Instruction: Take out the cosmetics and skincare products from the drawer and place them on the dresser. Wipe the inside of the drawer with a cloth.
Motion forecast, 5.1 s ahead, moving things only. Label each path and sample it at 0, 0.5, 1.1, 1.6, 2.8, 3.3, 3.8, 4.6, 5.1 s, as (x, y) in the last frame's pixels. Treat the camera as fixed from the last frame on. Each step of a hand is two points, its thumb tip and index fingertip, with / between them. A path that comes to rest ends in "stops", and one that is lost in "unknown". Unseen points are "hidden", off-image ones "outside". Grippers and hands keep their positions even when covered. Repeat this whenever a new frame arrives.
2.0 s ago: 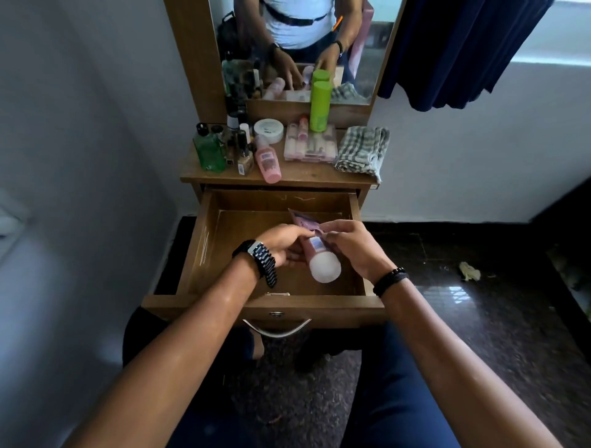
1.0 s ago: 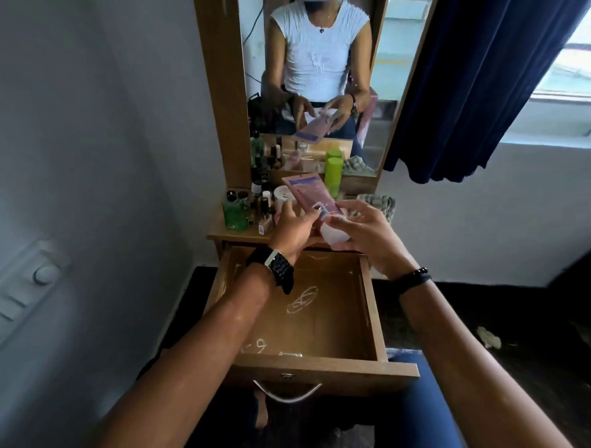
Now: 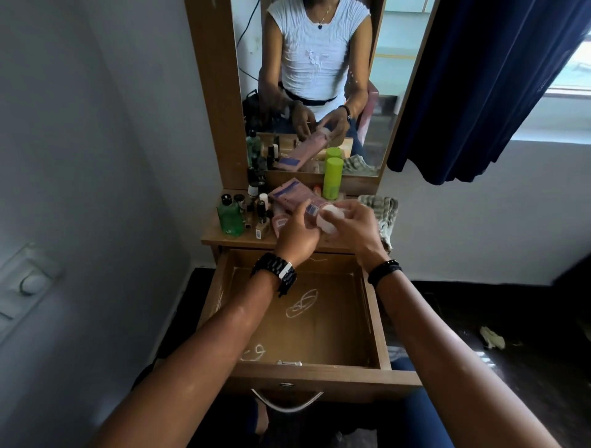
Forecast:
pink Vaseline lotion tube: (306, 201) (358, 179) (318, 209) (300, 202) (304, 207) stops
checked cloth: (381, 213) (381, 213) (381, 213) (381, 213) (376, 213) (407, 242) (347, 286) (292, 338) (267, 307)
left hand: (317, 225)/(309, 197) (363, 198)/(347, 173) (315, 207)/(304, 200) (312, 232)/(308, 209) (364, 250)/(372, 225) (390, 251)/(392, 238) (339, 283)/(339, 257) (264, 338)/(268, 307) (210, 313)/(214, 290)
right hand: (320, 212)/(331, 208) (381, 156)/(378, 156) (322, 199)/(327, 193) (308, 195)/(309, 196) (372, 220)/(386, 234) (408, 245)/(402, 244) (356, 277)/(368, 239) (296, 339)/(289, 313) (266, 294)/(264, 298)

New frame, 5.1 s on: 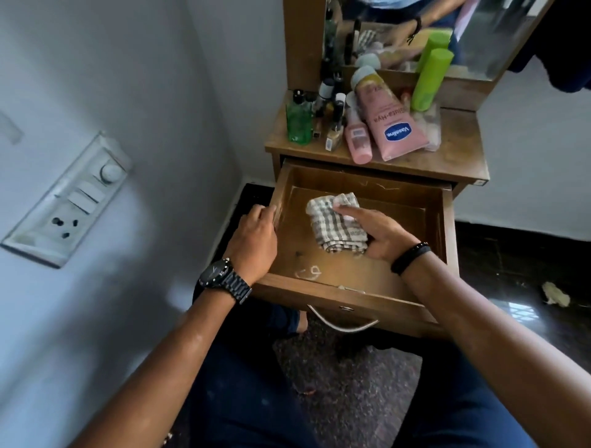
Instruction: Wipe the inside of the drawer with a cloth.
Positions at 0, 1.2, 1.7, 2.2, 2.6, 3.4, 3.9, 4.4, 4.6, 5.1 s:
checked cloth: (336, 223) (290, 235) (289, 246) (297, 195) (288, 257) (293, 243) (298, 230) (306, 184) (345, 189) (305, 186)
left hand: (273, 222)/(276, 200) (249, 224)/(259, 207) (252, 223)/(261, 209) (254, 225)/(261, 209) (255, 225)/(262, 210) (260, 226)/(266, 211) (256, 223)/(268, 209) (266, 228)/(270, 210) (269, 227)/(270, 208) (271, 232)/(276, 213)
right hand: (331, 211)/(326, 215) (280, 233)/(280, 231) (279, 245)/(280, 242) (289, 190)/(290, 187) (276, 258)/(274, 258) (279, 235)/(283, 234) (281, 228)/(284, 230) (313, 179)/(296, 170) (353, 188)/(336, 176) (304, 181)/(295, 180)

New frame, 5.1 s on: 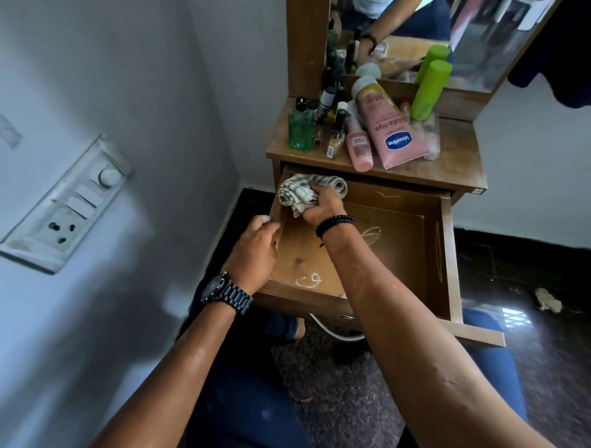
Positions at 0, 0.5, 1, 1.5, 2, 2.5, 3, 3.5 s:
checked cloth: (307, 192) (363, 201) (336, 186) (332, 186) (312, 204) (377, 207) (334, 191) (399, 205)
left hand: (273, 238)/(277, 219) (280, 238)/(281, 219) (279, 238)/(282, 221) (288, 239)/(296, 230) (298, 239)/(297, 226) (302, 245)/(302, 233) (301, 246)/(300, 237) (299, 246)/(298, 247)
right hand: (306, 187)/(296, 186) (364, 197)/(377, 188) (339, 209)/(340, 182) (341, 188)/(344, 177) (312, 204)/(300, 198) (381, 199)/(368, 191) (338, 187)/(332, 184) (394, 206)/(404, 197)

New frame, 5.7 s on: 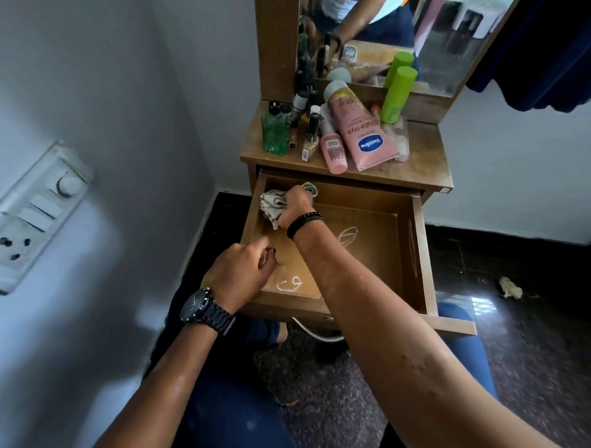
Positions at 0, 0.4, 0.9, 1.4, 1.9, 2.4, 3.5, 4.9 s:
checked cloth: (280, 204) (290, 201) (378, 211) (443, 199) (415, 220) (428, 282) (415, 242) (412, 241)
left hand: (274, 248)/(269, 251) (275, 251)/(274, 255) (323, 266)/(319, 254) (343, 265)/(334, 267) (340, 265)/(333, 269) (338, 264)/(333, 269) (335, 263)/(329, 273) (334, 262)/(328, 273)
right hand: (286, 207)/(279, 201) (302, 205)/(291, 196) (382, 216)/(371, 196) (461, 211)/(437, 194) (421, 226)/(408, 213) (442, 289)/(416, 286) (409, 241)/(403, 236) (385, 275)/(388, 267)

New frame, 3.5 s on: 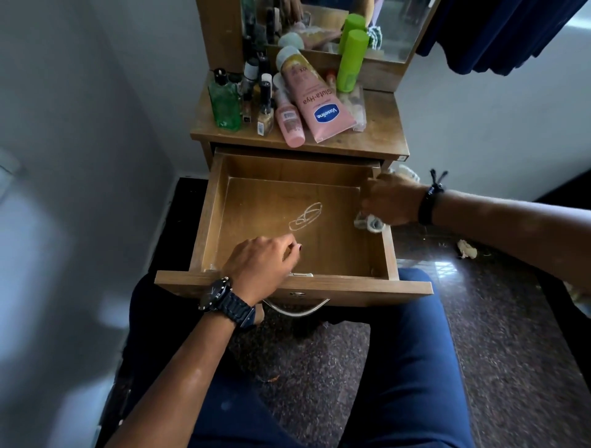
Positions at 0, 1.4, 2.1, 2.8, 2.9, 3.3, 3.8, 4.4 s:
checked cloth: (377, 211) (374, 211) (378, 187) (361, 265) (367, 267) (371, 262) (307, 260) (369, 264)
left hand: (298, 238)/(294, 248) (297, 237)/(292, 249) (295, 236)/(294, 242) (292, 238)/(292, 243) (290, 240)/(293, 246) (288, 235)/(287, 243) (262, 229)/(264, 232) (253, 225)/(259, 225)
right hand: (370, 211)/(365, 206) (350, 246)/(353, 238) (350, 214)/(351, 212) (347, 266)/(344, 260) (345, 267)/(342, 263) (344, 259)/(349, 262) (284, 256)/(290, 253) (345, 273)/(350, 268)

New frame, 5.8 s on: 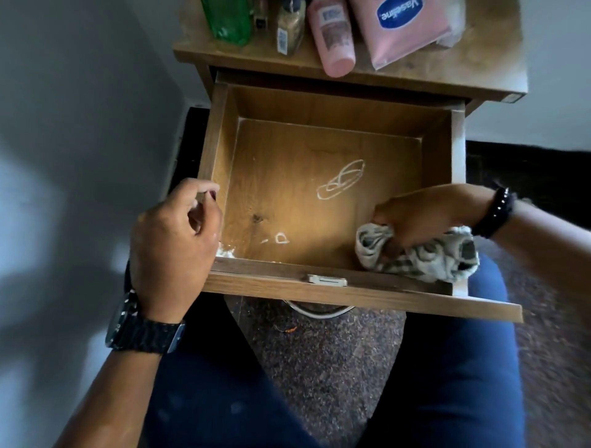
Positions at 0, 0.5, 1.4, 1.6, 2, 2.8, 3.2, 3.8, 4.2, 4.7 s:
checked cloth: (417, 254) (297, 251) (322, 252) (343, 228) (281, 253) (247, 247) (259, 143) (251, 162) (262, 141) (274, 191)
left hand: (211, 191)/(220, 184) (202, 187)/(215, 184) (196, 184)/(210, 182) (197, 186)/(211, 180) (207, 190)/(218, 188) (201, 181)/(212, 182) (212, 187)/(221, 179) (221, 195)/(233, 188) (233, 199)/(241, 197) (246, 213)/(250, 215)
right hand: (378, 259)/(378, 249) (275, 238)/(269, 238) (300, 248)/(280, 238) (327, 223)/(308, 215) (267, 236)/(258, 232) (246, 244)/(225, 233) (269, 128)/(250, 109) (257, 156)/(236, 137) (257, 132)/(247, 119) (282, 188)/(261, 172)

